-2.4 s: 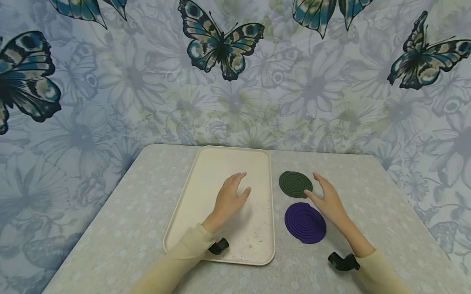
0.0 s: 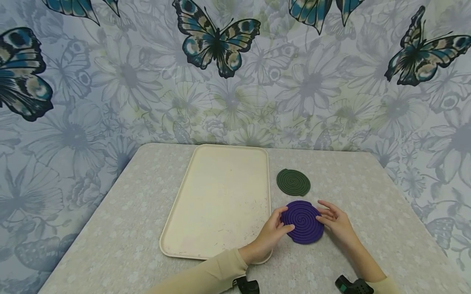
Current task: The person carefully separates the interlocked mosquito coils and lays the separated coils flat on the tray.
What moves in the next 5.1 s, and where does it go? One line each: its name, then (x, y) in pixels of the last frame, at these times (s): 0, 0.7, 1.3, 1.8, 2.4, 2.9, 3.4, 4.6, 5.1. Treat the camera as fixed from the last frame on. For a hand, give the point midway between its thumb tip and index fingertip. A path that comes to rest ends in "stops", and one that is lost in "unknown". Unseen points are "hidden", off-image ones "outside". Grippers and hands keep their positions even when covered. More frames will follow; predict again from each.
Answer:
purple mosquito coil: (302, 222) (299, 213) (275, 186) (256, 172) (258, 172) (259, 171) (261, 174) (258, 168) (250, 167)
purple mosquito coil: (303, 222) (300, 213) (277, 186) (257, 172) (259, 172) (260, 171) (262, 174) (264, 164) (262, 167)
left hand: (285, 216) (275, 204) (251, 183) (231, 166) (235, 171) (240, 174) (245, 177) (251, 177) (238, 168)
right hand: (311, 209) (309, 201) (287, 178) (270, 166) (272, 165) (272, 164) (267, 169) (258, 170) (265, 166)

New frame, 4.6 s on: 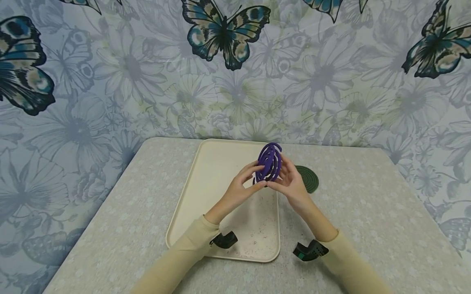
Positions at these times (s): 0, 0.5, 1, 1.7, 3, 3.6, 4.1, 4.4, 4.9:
purple mosquito coil: (266, 165) (258, 164) (253, 165) (255, 164) (251, 170) (255, 169) (256, 169) (257, 170) (259, 178)
purple mosquito coil: (272, 162) (271, 164) (272, 166) (274, 167) (271, 169) (275, 172) (277, 172) stops
left hand: (258, 174) (245, 165) (235, 163) (240, 165) (240, 166) (240, 164) (242, 163) (243, 163) (246, 169)
right hand: (267, 167) (273, 163) stops

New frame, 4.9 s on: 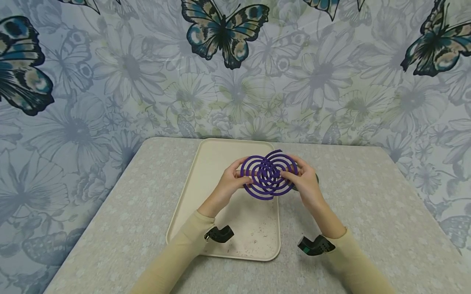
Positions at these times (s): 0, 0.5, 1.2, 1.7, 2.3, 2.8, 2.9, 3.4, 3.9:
purple mosquito coil: (259, 177) (258, 178) (257, 179) (254, 176) (251, 166) (255, 167) stops

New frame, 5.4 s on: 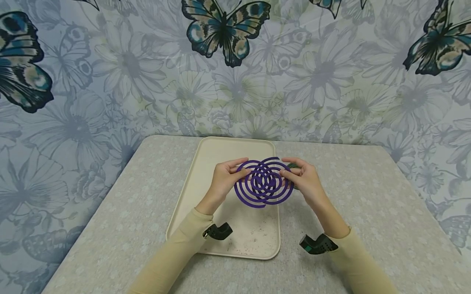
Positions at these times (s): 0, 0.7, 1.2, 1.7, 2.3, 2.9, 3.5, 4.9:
purple mosquito coil: (255, 183) (255, 173) (254, 164) (253, 163) (250, 165) (257, 186) (268, 176) (265, 169)
purple mosquito coil: (274, 180) (272, 172) (273, 166) (277, 166) (273, 165) (292, 186) (284, 171) (262, 166)
left hand: (243, 164) (241, 163) (242, 165) (241, 165) (243, 165) (247, 191) (242, 181) (235, 160)
right hand: (275, 166) (276, 163) (270, 169) (275, 165) (273, 166) (302, 194) (293, 179) (284, 162)

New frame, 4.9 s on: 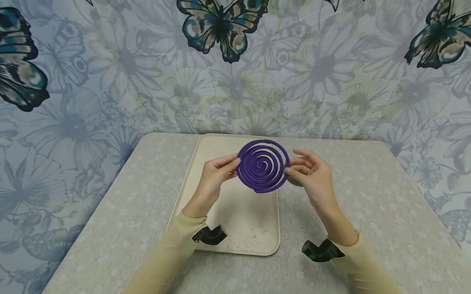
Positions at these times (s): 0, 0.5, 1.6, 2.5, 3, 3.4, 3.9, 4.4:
purple mosquito coil: (264, 167) hidden (250, 159) (243, 159) (251, 157) stops
purple mosquito coil: (261, 164) (245, 155) (219, 160) stops
green interlocked mosquito coils: (297, 177) (297, 177) (297, 177) (297, 177) (297, 177) (297, 177) (307, 173) (307, 174)
left hand: (233, 158) (220, 151) (200, 160) (197, 158) (211, 158) (251, 162) (281, 164) (281, 166)
right hand: (283, 160) (284, 159) (270, 159) (267, 158) (285, 162) (305, 163) (309, 167) (309, 167)

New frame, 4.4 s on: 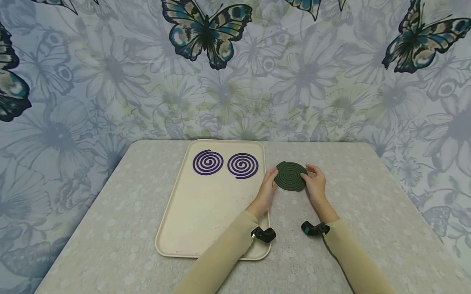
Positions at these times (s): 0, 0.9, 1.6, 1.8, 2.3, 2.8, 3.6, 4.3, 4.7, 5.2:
green interlocked mosquito coils: (291, 176) (268, 160) (248, 159) (248, 161) (248, 158) (246, 159) (243, 157) (242, 158) (239, 160) (235, 161)
left hand: (270, 169) (247, 159) (244, 170) (246, 172) (246, 170) (249, 173) (249, 173) (250, 176) (251, 178) (244, 171)
right hand: (298, 169) (280, 158) (265, 160) (262, 161) (257, 160) (252, 164) (252, 165) (255, 165) stops

